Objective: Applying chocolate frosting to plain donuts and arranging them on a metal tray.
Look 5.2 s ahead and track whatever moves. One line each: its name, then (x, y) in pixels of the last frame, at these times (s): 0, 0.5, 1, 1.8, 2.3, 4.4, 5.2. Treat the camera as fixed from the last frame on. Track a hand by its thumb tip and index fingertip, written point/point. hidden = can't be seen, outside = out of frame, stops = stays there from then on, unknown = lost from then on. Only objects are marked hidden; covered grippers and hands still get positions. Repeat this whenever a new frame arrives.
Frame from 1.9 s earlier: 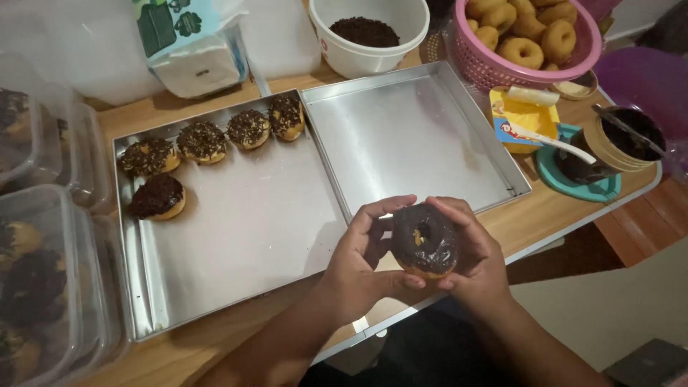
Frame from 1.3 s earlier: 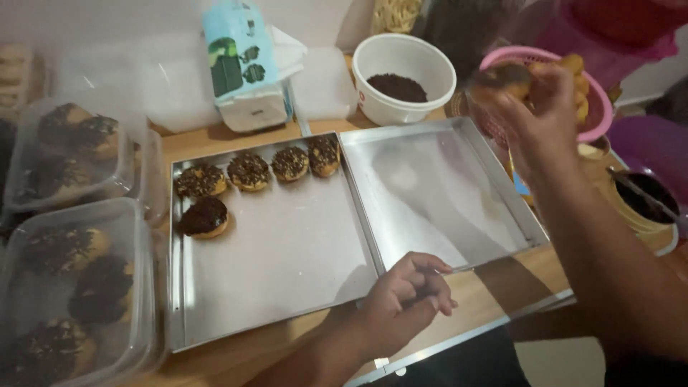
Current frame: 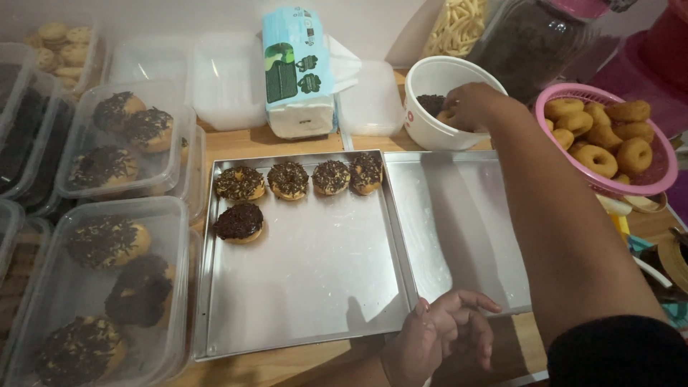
chocolate-frosted donut: (447, 114) (428, 104) (468, 75) (471, 80) (437, 106) (320, 244) (306, 230)
left hand: (420, 299)/(496, 315) (417, 294)/(494, 312) (417, 292)/(495, 315) (420, 297)/(497, 326) (422, 297)/(498, 325) (509, 345)/outside unknown
right hand: (450, 119)/(446, 111) (431, 111)/(418, 112) (481, 68)/(467, 71) (490, 67)/(469, 74) (430, 121)/(436, 104) (330, 228)/(319, 227) (309, 261)/(316, 215)

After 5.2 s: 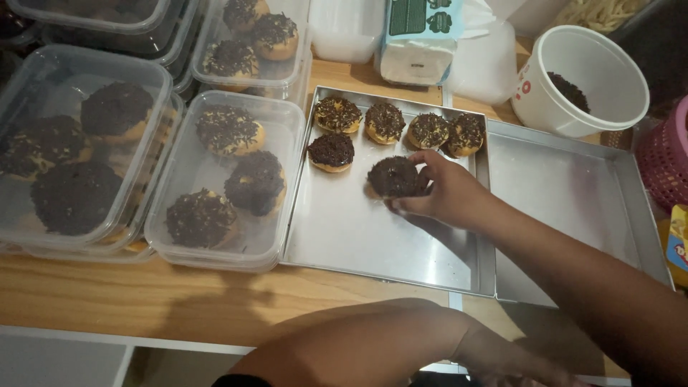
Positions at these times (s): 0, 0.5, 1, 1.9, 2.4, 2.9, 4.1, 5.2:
chocolate-frosted donut: (393, 178) (387, 163) (377, 165) stops
golden donut: hidden hidden hidden outside outside outside (586, 304) (579, 297)
right hand: (394, 208)/(407, 166) (384, 192)/(407, 154) (455, 208)/(465, 177) outside outside outside (631, 326)/(577, 299) outside

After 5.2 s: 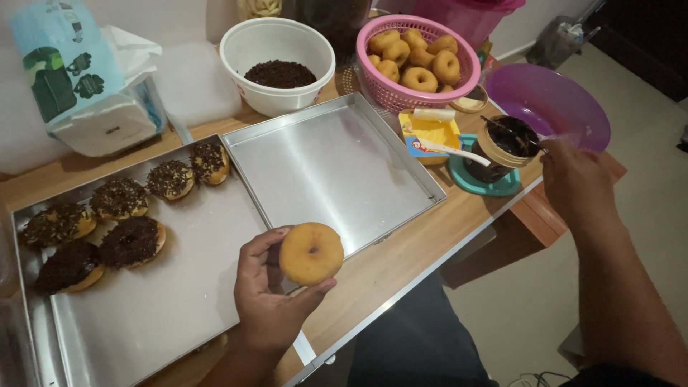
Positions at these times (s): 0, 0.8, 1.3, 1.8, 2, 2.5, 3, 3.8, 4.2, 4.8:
golden donut: (312, 254) (316, 255) (351, 267) (448, 219) (454, 212) (442, 212) (383, 246) (332, 262) (320, 252) (319, 253)
metal spreading knife: (514, 133) (537, 143) (547, 147) (555, 139) (558, 136) (490, 197) (417, 232) (376, 254) (403, 247) (562, 119)
left hand: (333, 283)/(283, 236) (337, 283)/(288, 237) (373, 297)/(328, 247) (470, 242)/(433, 204) (477, 233)/(442, 197) (460, 238)/(432, 191) (395, 277)/(372, 214) (351, 298)/(323, 239) (339, 289)/(308, 231) (343, 283)/(304, 234)
right hand: (553, 157)/(543, 151) (560, 144)/(553, 146) (585, 154)/(578, 159) (576, 166)/(568, 179) (572, 167)/(568, 180) (531, 214)/(523, 228) (468, 233)/(465, 239) (436, 270)/(423, 256) (454, 265)/(446, 253) (586, 162)/(591, 153)

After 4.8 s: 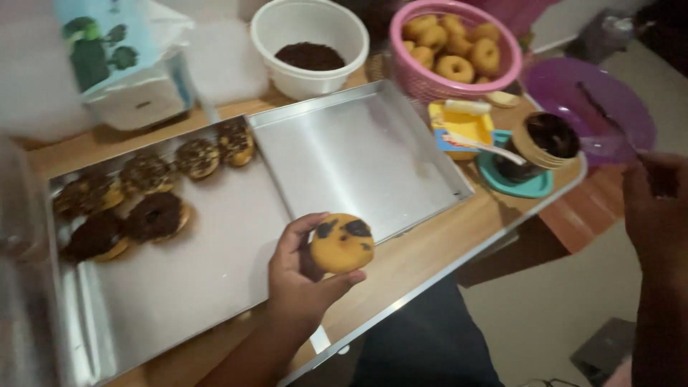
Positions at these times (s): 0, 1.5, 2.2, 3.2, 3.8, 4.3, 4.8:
golden donut: (342, 243) (470, 206) (466, 204) (440, 207) (441, 216) (444, 215) (454, 214)
metal spreading knife: (609, 119) (590, 153) (504, 215) (606, 152) (588, 142) (580, 150) (592, 143)
left hand: (364, 275)/(327, 223) (493, 233)/(457, 188) (494, 232)/(449, 188) (463, 235)/(419, 192) (462, 245)/(422, 200) (467, 242)/(426, 198) (479, 241)/(438, 196)
right hand: (631, 168)/(639, 159) (618, 169)/(621, 182) (560, 250)/(562, 235) (635, 175)/(637, 184) (650, 162)/(628, 156) (625, 145)/(622, 144) (630, 165)/(615, 174)

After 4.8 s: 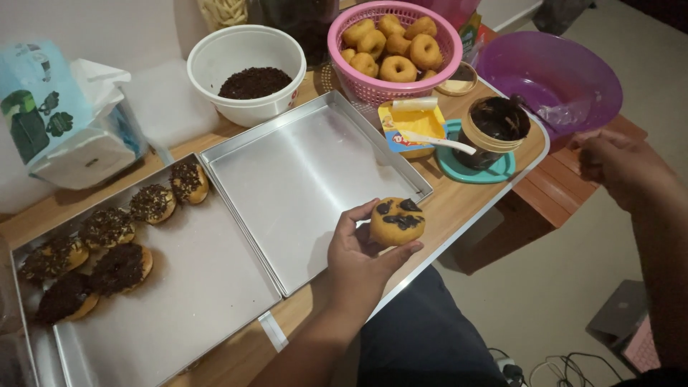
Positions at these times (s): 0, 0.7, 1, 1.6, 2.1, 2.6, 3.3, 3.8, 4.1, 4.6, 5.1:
golden donut: (397, 221) (335, 243) (221, 252) (197, 281) (205, 294) (171, 279) (152, 268) (131, 266) (122, 267) (121, 264) (132, 263)
metal spreading knife: (543, 120) (439, 214) (279, 185) (237, 219) (244, 236) (260, 203) (201, 211) (189, 227) (201, 230) stops
left hand: (421, 246)/(382, 205) (357, 280)/(322, 222) (253, 281)/(198, 231) (219, 316)/(175, 250) (221, 340)/(192, 258) (199, 315)/(151, 256) (186, 296)/(127, 259) (161, 287)/(105, 263) (152, 286)/(96, 266) (151, 285)/(97, 262) (168, 281)/(110, 257)
right hand: (582, 137)/(570, 148) (477, 218)/(476, 216) (323, 180)/(329, 180) (259, 169)/(246, 178) (263, 183)/(252, 190) (281, 174)/(272, 164) (249, 178)/(234, 188) (231, 206)/(226, 213) (248, 216)/(238, 221) (246, 224)/(233, 224) (242, 222)/(233, 226)

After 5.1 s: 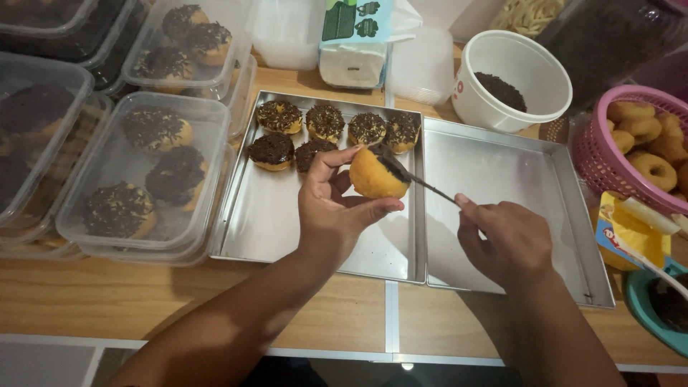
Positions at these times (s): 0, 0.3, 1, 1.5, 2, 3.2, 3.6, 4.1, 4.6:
golden donut: (380, 173) (382, 174) (386, 169) (392, 174) (394, 177) (384, 173) (382, 174) (382, 173) (384, 181)
metal spreading knife: (426, 184) (425, 182) (426, 175) (439, 166) (438, 181) (443, 197) (431, 203) (431, 210) (438, 181)
left hand: (400, 208)/(361, 155) (401, 208)/(363, 154) (406, 206)/(371, 144) (401, 209)/(379, 145) (403, 212)/(387, 148) (377, 192)/(381, 146) (359, 179)/(386, 157) (346, 165)/(391, 160) (349, 160)/(395, 159)
right hand: (465, 205)/(462, 203) (465, 202)/(464, 201) (468, 203)/(462, 196) (482, 197)/(475, 190) (478, 205)/(471, 197) (490, 203)/(487, 207) (477, 208)/(473, 210) (479, 211)/(476, 212) (491, 200)/(479, 196)

